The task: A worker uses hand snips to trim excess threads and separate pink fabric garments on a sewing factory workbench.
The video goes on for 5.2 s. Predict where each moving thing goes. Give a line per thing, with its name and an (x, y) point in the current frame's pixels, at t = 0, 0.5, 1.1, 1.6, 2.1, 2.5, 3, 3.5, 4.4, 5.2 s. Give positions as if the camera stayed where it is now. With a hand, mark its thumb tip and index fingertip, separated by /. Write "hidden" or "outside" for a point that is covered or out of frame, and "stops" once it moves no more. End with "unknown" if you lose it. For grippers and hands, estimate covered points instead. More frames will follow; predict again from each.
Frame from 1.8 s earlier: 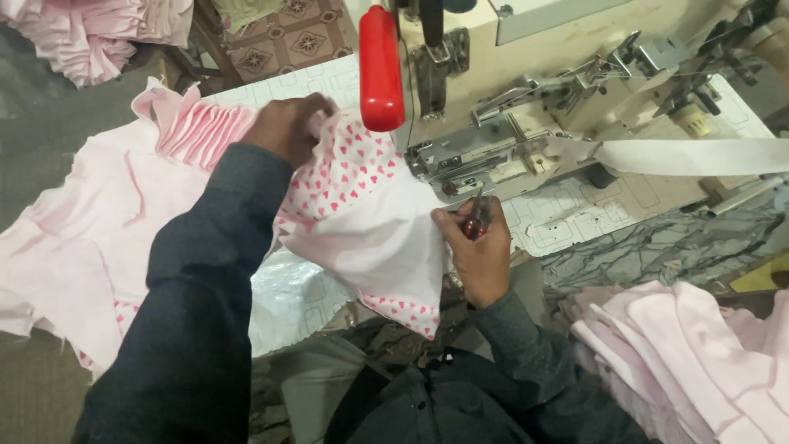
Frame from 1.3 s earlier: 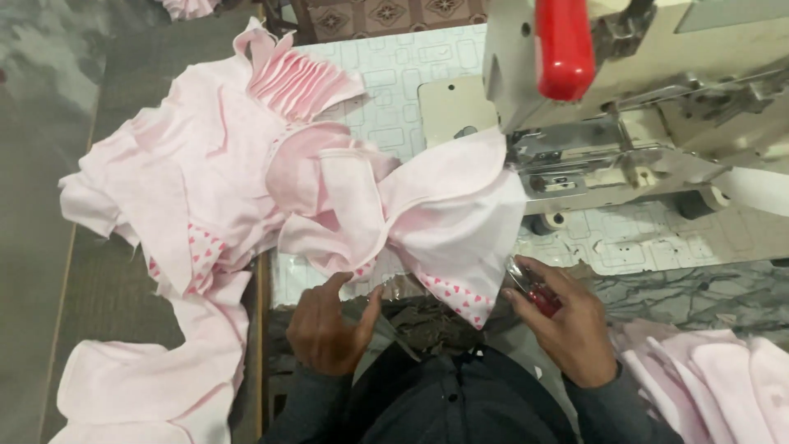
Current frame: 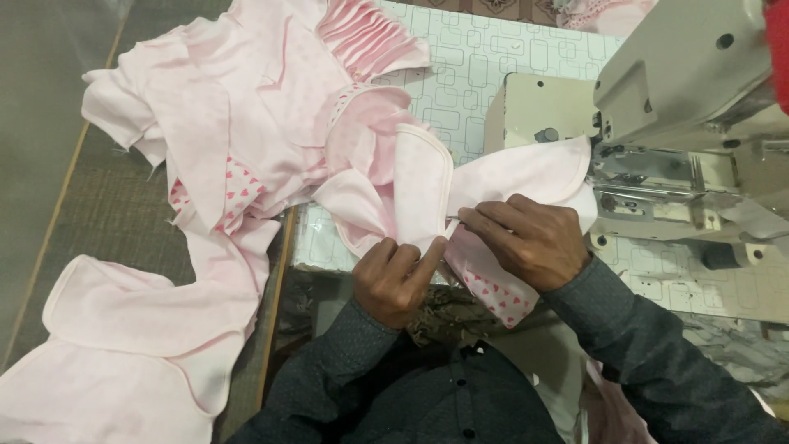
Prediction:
red-handled thread snips: (466, 221) (456, 223) (442, 224) (440, 159) (330, 158) (347, 32) (354, 101) (136, 95) hidden (566, 287)
pink baby garment with heart print: (385, 179) (384, 174) (396, 171) (386, 199) (367, 222) (334, 169) (327, 192) (54, 362) (399, 271) (399, 271)
pink baby garment with heart print: (518, 197) (518, 197) (518, 197) (518, 197) (518, 197) (518, 197) (518, 197) (518, 197) (518, 197) (519, 223)
left hand: (427, 245)/(447, 238) (404, 218)/(396, 206) (421, 228)/(416, 214) (426, 312)/(406, 267) (321, 223)/(310, 222) (268, 274)/(247, 241) (286, 184)/(263, 182) outside (408, 307)/(424, 296) (454, 253)/(460, 248)
right hand: (475, 217)/(467, 216) (446, 236)/(449, 210) (431, 238)/(436, 220) (401, 181)/(422, 183) (347, 157)/(344, 153) (362, 55)/(338, 9) (323, 141)/(382, 131) (111, 134)/(163, 130) (498, 348)/(477, 340) (523, 289)/(535, 277)

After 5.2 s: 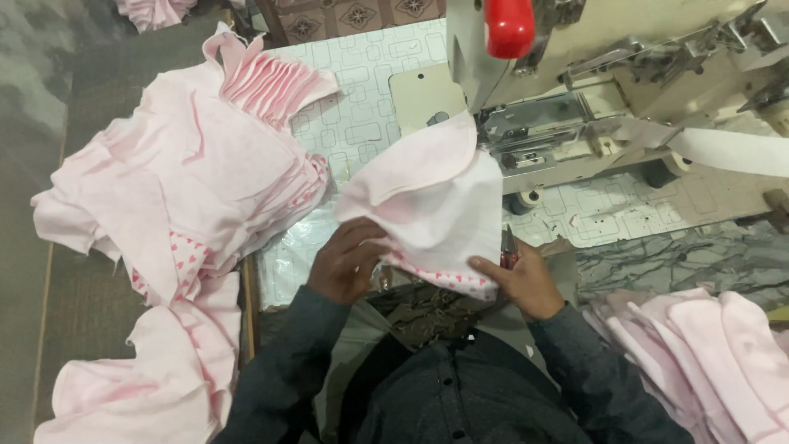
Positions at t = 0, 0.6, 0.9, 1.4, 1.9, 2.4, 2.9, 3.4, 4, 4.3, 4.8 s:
red-handled thread snips: (509, 252) (524, 204) (529, 212) (531, 209) (538, 207) (500, 219) (529, 199) (551, 192) (565, 192) (570, 260) (542, 252)
pink baby garment with heart print: (432, 210) (414, 246) (417, 235) (411, 214) (410, 196) (403, 182) (419, 193) (427, 175) (427, 178) (423, 180) (413, 214)
left hand: (387, 255)/(391, 248) (356, 363)/(354, 367) (340, 348)/(357, 351) (335, 300)/(352, 299) (333, 260)/(353, 263) (338, 236)/(352, 240) (437, 300)/(452, 292) (492, 238)/(497, 236) (427, 285)/(406, 290) (407, 254)/(400, 245) (503, 359)/(471, 336)
right hand: (470, 267)/(481, 252) (481, 215)/(488, 199) (485, 223)/(496, 206) (489, 218)/(496, 202) (492, 219)/(496, 207) (472, 210)/(473, 215) (489, 195)/(491, 195) (497, 190)/(528, 195) (525, 183)/(539, 191) (541, 250)/(529, 254) (481, 260)/(470, 252)

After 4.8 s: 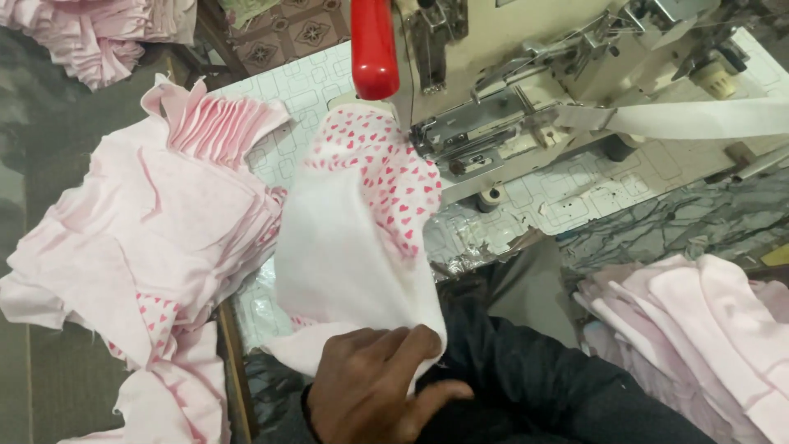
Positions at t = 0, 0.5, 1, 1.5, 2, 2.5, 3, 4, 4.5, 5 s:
red-handled thread snips: (499, 253) (468, 251) (454, 243) (512, 181) (503, 192) (486, 255) (508, 259) (522, 208) (496, 195) (452, 239)
pink baby garment with heart print: (360, 241) (372, 240) (387, 249) (426, 228) (401, 210) (387, 214) (398, 225) (401, 229) (365, 188) (377, 180)
left hand: (461, 378)/(424, 361) (446, 375)/(436, 345) (420, 191)/(436, 169) (433, 203)/(427, 175) (363, 132)/(374, 126) (365, 226)/(317, 211) (382, 267)/(395, 242) (414, 239)/(394, 208) (329, 210)/(318, 202) (427, 203)/(438, 172)
right hand: (444, 269)/(435, 262) (434, 246)/(437, 249) (422, 257)/(417, 254) (468, 197)/(468, 195) (457, 191)/(466, 184) (439, 254)/(465, 247) (484, 249)/(497, 241) (484, 219)/(479, 217) (451, 198)/(457, 192) (419, 241)/(424, 252)

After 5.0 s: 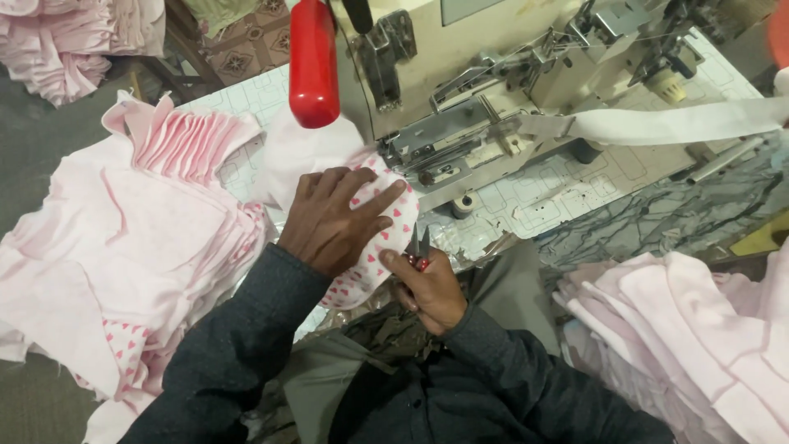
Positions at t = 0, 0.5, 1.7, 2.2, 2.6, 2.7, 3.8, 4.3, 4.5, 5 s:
red-handled thread snips: (419, 252) (448, 214) (445, 246) (406, 296) (365, 292) (344, 279) (448, 230) (457, 228) stops
pink baby garment with heart print: (339, 197) (336, 190) (313, 160) (269, 143) stops
pink baby garment with heart print: (117, 234) (117, 234) (117, 234) (77, 259) (68, 222) (57, 251) (333, 224) (347, 217) (350, 219) (354, 224)
left hand: (389, 218)/(399, 187) (395, 240)/(392, 176) (342, 180)/(316, 149) (150, 248)/(168, 223) (169, 204)/(152, 208) (232, 231)/(216, 230) (332, 138)/(324, 135) (384, 194)/(384, 174) (390, 199)/(384, 176) (385, 193)/(378, 169)
right hand: (386, 255)/(392, 266) (411, 216)/(414, 221) (402, 243)/(404, 252) (383, 300)/(378, 319) (337, 299)/(329, 296) (306, 303)/(302, 264) (420, 235)/(418, 244) (422, 235)/(421, 232) (426, 231)/(424, 229) (422, 225)/(420, 225)

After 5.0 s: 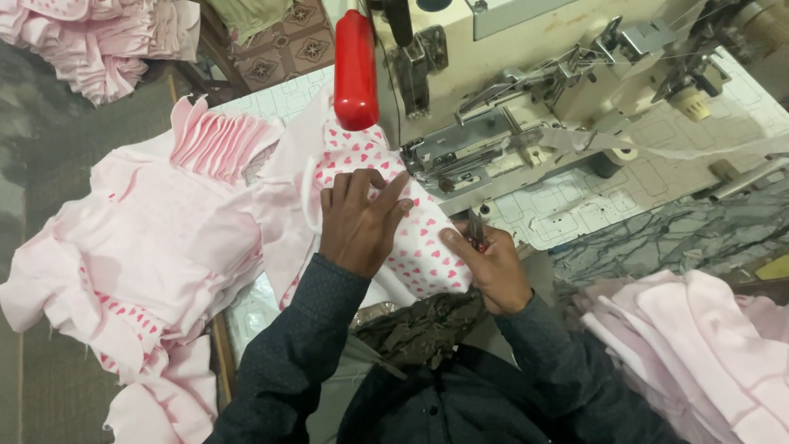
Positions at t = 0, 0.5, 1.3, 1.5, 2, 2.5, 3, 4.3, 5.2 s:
red-handled thread snips: (476, 234) (478, 225) (476, 230) (435, 261) (431, 261) (469, 218) (454, 237) (407, 268) (389, 270)
pink baby garment with heart print: (302, 154) (302, 154) hidden hidden hidden hidden hidden (258, 255) (246, 267)
pink baby garment with heart print: (376, 228) (376, 225) (370, 211) (364, 210) (367, 203) (355, 218) (356, 227) (381, 231) (381, 231)
left hand: (406, 200)/(401, 177) (411, 201)/(399, 178) (379, 175)/(384, 165) (403, 215)/(419, 186) (404, 248)/(423, 185) (390, 231)/(386, 180) (307, 146)/(334, 107) (333, 328)/(336, 319) (314, 307)/(310, 297)
right hand: (441, 233)/(438, 232) (448, 222)/(446, 223) (435, 227)/(435, 224) (397, 257)/(402, 261) (398, 253)/(403, 256) (427, 213)/(445, 212) (415, 242)/(425, 230) (391, 275)/(374, 238) (361, 285)/(344, 256)

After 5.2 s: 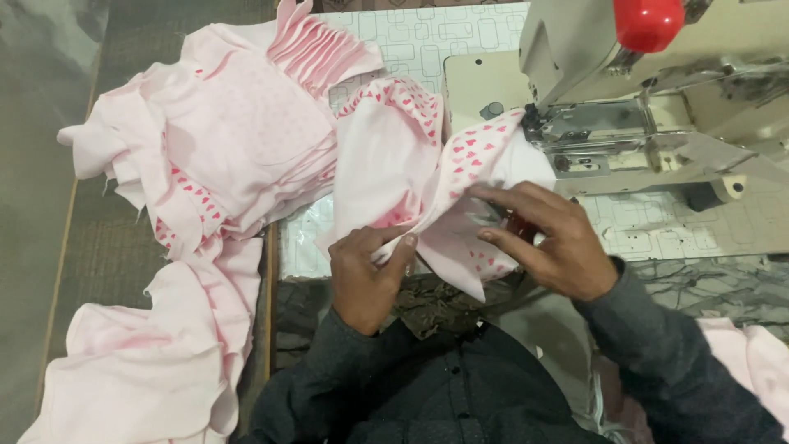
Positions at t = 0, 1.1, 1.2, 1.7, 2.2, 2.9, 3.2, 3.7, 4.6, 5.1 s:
red-handled thread snips: (515, 222) (448, 241) (436, 241) (406, 248) (397, 218) (337, 141) (348, 207) (270, 156) (390, 373) (557, 219)
pink baby garment with heart print: (382, 173) (392, 166) (391, 163) (384, 162) (311, 214) (253, 277) (282, 269) (227, 294) (57, 438) (57, 438)
left hand: (411, 238)/(406, 227) (400, 241)/(394, 231) (397, 239)/(392, 228) (399, 253)/(393, 235) (267, 301)/(268, 298) (109, 258)/(110, 226) (275, 208)/(227, 209) (19, 311)/(44, 279) (245, 332)/(267, 304) (402, 215)/(425, 196)
right hand: (478, 228)/(471, 195) (442, 230)/(443, 240) (432, 247)/(436, 239) (405, 258)/(412, 240) (378, 240)/(385, 183) (322, 156)/(317, 141) (348, 227)/(353, 200) (256, 188)/(277, 170) (393, 353)/(356, 362) (517, 220)/(540, 199)

